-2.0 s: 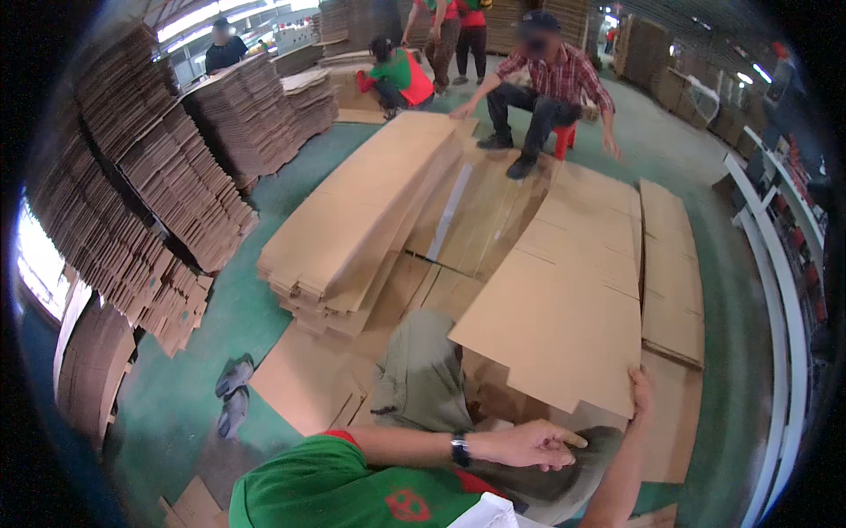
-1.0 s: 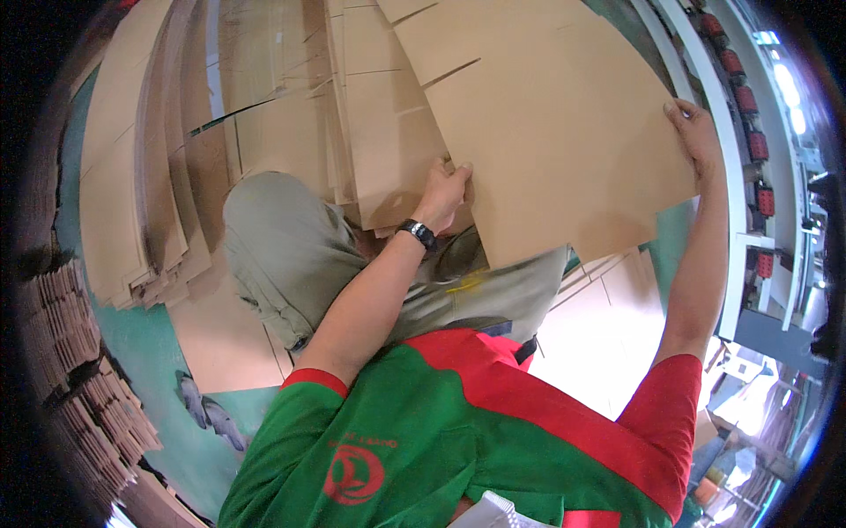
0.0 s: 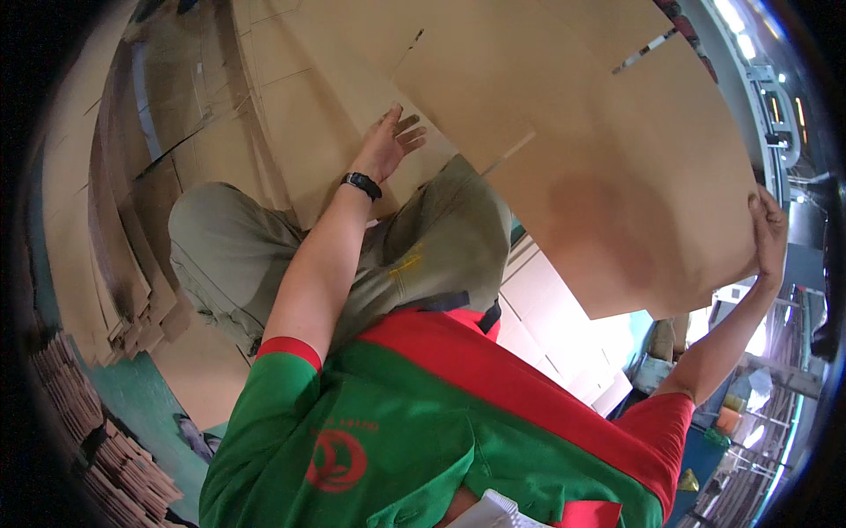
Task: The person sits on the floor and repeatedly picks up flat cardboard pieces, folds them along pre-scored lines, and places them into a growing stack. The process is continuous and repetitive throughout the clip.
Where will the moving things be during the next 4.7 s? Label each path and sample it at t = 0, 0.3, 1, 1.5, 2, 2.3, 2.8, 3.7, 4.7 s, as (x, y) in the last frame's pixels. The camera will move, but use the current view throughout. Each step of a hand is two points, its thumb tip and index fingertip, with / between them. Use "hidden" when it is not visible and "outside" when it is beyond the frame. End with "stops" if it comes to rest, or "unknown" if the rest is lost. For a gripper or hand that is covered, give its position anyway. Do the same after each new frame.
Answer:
flat slotted cardboard sheet: (542, 92) (548, 104) (628, 235) (619, 330) (559, 314) (588, 284) stops
flat slotted cardboard sheet: (73, 172) (73, 172) (73, 172) (73, 172) (73, 172) (73, 172) (91, 135) (221, 39) (385, 92)
left hand: (396, 106)/(406, 111) (418, 130)/(413, 119) (421, 121)/(424, 124) (358, 112)/(353, 115) (344, 95)/(341, 96) (254, 80)/(258, 73) (118, 300)/(125, 292) (276, 154)/(282, 141) (306, 131)/(310, 140)
right hand: (752, 197)/(747, 183) (739, 208)/(737, 200) (731, 235)/(728, 233) (608, 406)/(608, 409) (523, 431)/(524, 438) (569, 345)/(573, 347) (517, 170)/(523, 160) (367, 125)/(344, 119) (563, 130)/(547, 120)

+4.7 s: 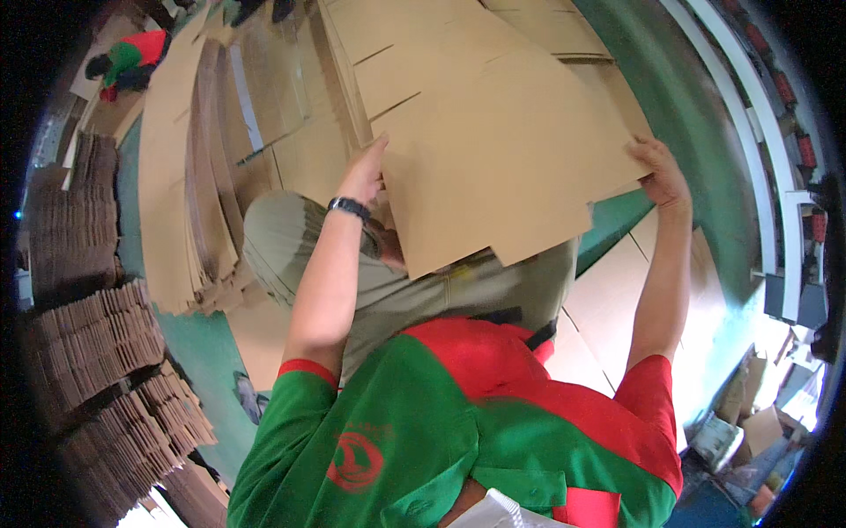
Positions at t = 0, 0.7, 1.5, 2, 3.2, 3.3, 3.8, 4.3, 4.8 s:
flat slotted cardboard sheet: (469, 106) (534, 117) (555, 124) (568, 103) (482, 75) (461, 67) (424, 67) (419, 71) (420, 76)
left hand: (386, 139)/(393, 147) (488, 176)/(484, 165) (539, 240)/(547, 225) (539, 241)/(547, 224) (424, 113)/(427, 112) (406, 100)/(410, 102) (378, 153)/(371, 152) (379, 168)/(372, 170) (355, 94)/(331, 81)
right hand: (633, 147)/(619, 136) (651, 97)/(665, 88) (666, 38)/(679, 49) (672, 27)/(687, 41) (659, 163)/(664, 171) (629, 152)/(634, 162) (546, 159)/(559, 159) (546, 165)/(559, 150) (553, 166)/(560, 158)

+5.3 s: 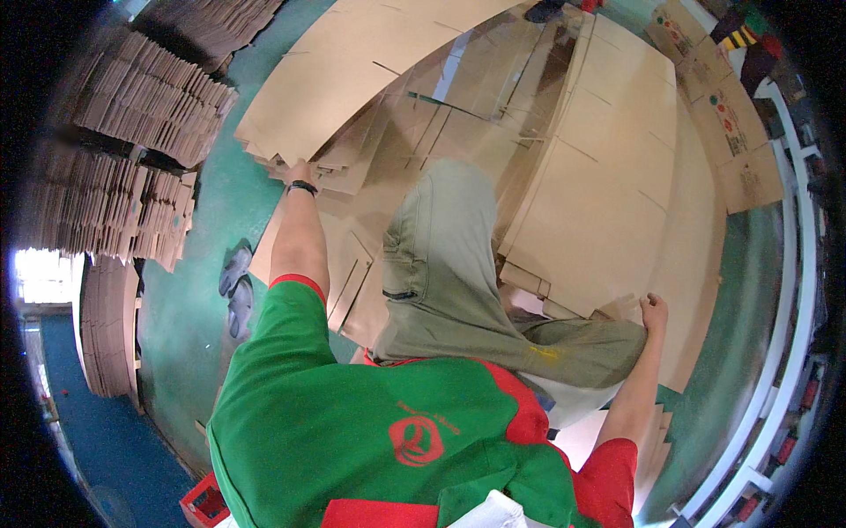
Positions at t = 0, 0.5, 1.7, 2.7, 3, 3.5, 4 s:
flat slotted cardboard sheet: (344, 59) (370, 33) (604, 136) (543, 112) (548, 114) (632, 139) (655, 303)
left hand: (299, 157)/(302, 167) (278, 151)/(288, 153) (601, 241)/(602, 239) (509, 181)/(506, 171) (498, 178)/(497, 167) (514, 133)/(508, 129) (581, 236)/(583, 243)
right hand: (643, 301)/(651, 295) (648, 298)/(654, 293) (624, 205)/(613, 198) (516, 212)/(515, 224) (529, 207)/(524, 214) (699, 221)/(694, 223) (721, 425)/(719, 416)

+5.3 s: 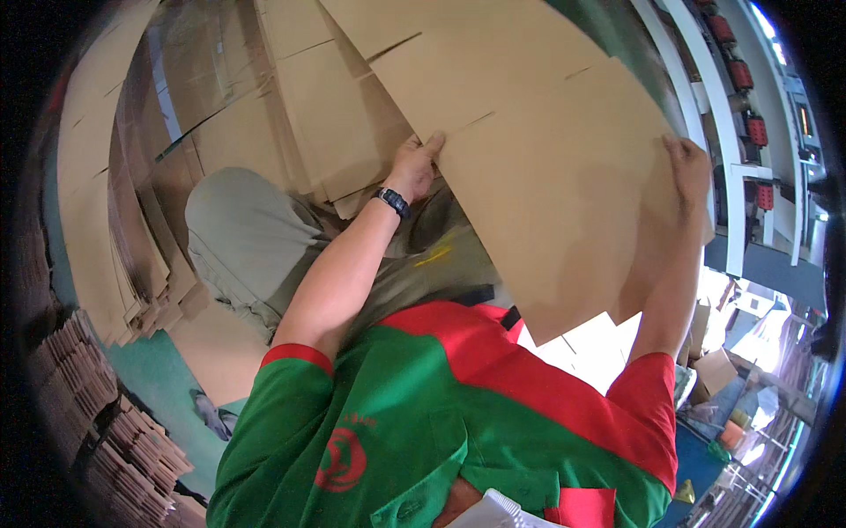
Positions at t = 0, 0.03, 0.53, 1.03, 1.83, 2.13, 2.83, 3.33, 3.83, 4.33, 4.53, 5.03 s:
flat slotted cardboard sheet: (522, 119) (524, 119) (597, 105) (625, 136) (578, 210) (591, 261) (582, 287) (576, 278) (574, 284) (589, 309) (598, 297) (636, 253)
left hand: (441, 133)/(446, 131) (445, 132)/(450, 130) (513, 153)/(522, 151) (515, 153)/(522, 151) (489, 141)/(492, 136) (543, 187)/(538, 167) (548, 204)/(553, 188) (547, 220)/(553, 206) (544, 184)/(548, 188) (539, 176)/(545, 181) (545, 184)/(551, 187) (572, 172)/(572, 157)
right hand: (664, 140)/(672, 149) (676, 142)/(684, 151) (772, 189)/(774, 187) (782, 191)/(786, 191) (720, 280)/(721, 280) (685, 330)/(685, 331) (642, 377)/(638, 380) (645, 326)/(640, 331) (657, 341)/(652, 343) (682, 348)/(679, 350) (686, 354)/(684, 359) (709, 347)/(708, 343)

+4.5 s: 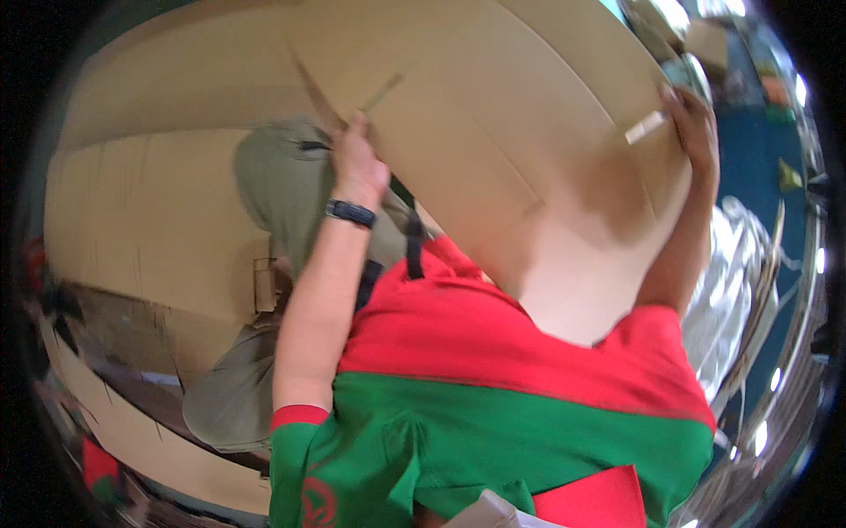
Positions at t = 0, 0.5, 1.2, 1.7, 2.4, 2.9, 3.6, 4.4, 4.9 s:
flat slotted cardboard sheet: (516, 132) (497, 58) (287, 49) (152, 116) (152, 219) (170, 192) (134, 301) hidden hidden
flat slotted cardboard sheet: (139, 442) (139, 442) (139, 442) (139, 442) (139, 442) (203, 487) (174, 520) (165, 257) (182, 235)
left hand: (358, 112)/(369, 103) (346, 90)/(336, 76) (178, 202)/(175, 184) (77, 260)/(78, 251) (128, 309)/(147, 309) (253, 452)/(265, 451) (198, 442)/(193, 437) (202, 296)/(208, 306) (223, 281)/(230, 283)
right hand: (666, 91)/(670, 92) (682, 63)/(677, 56) outside outside (254, 65)/(270, 65) (257, 108)/(256, 90) (154, 345)/(180, 338) (277, 107)/(276, 106) (296, 105)/(292, 101)

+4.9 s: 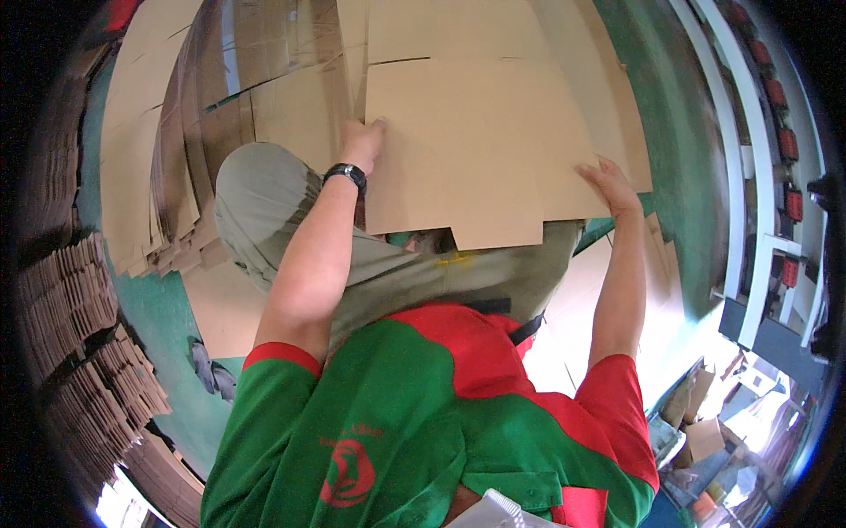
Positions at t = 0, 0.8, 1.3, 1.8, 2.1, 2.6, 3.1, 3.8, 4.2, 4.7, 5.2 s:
flat slotted cardboard sheet: (469, 79) (505, 46) (417, 43) (429, 37) (429, 43) (441, 47) stops
flat slotted cardboard sheet: (135, 119) (135, 119) (135, 119) (158, 71) (158, 78) (189, 63) (322, 25) (722, 294) (612, 346) (562, 350) (559, 349)
left hand: (385, 119)/(377, 126) (415, 105)/(407, 108) (236, 104)/(241, 91) (165, 214)/(173, 226) (166, 224)/(170, 226) (195, 188)/(193, 177) (487, 224)/(484, 199) (511, 231)/(515, 213) (456, 101)/(451, 94) (429, 96)/(425, 90) (252, 58)/(260, 47)
right hand: (582, 166)/(577, 158) (654, 155)/(648, 135) (534, 107)/(539, 103) (541, 121)/(549, 119) (536, 121)/(543, 121) (448, 79)/(451, 75) outside (790, 361)/(796, 353) (617, 414)/(619, 412) (543, 424)/(546, 427) (518, 443)/(520, 444)

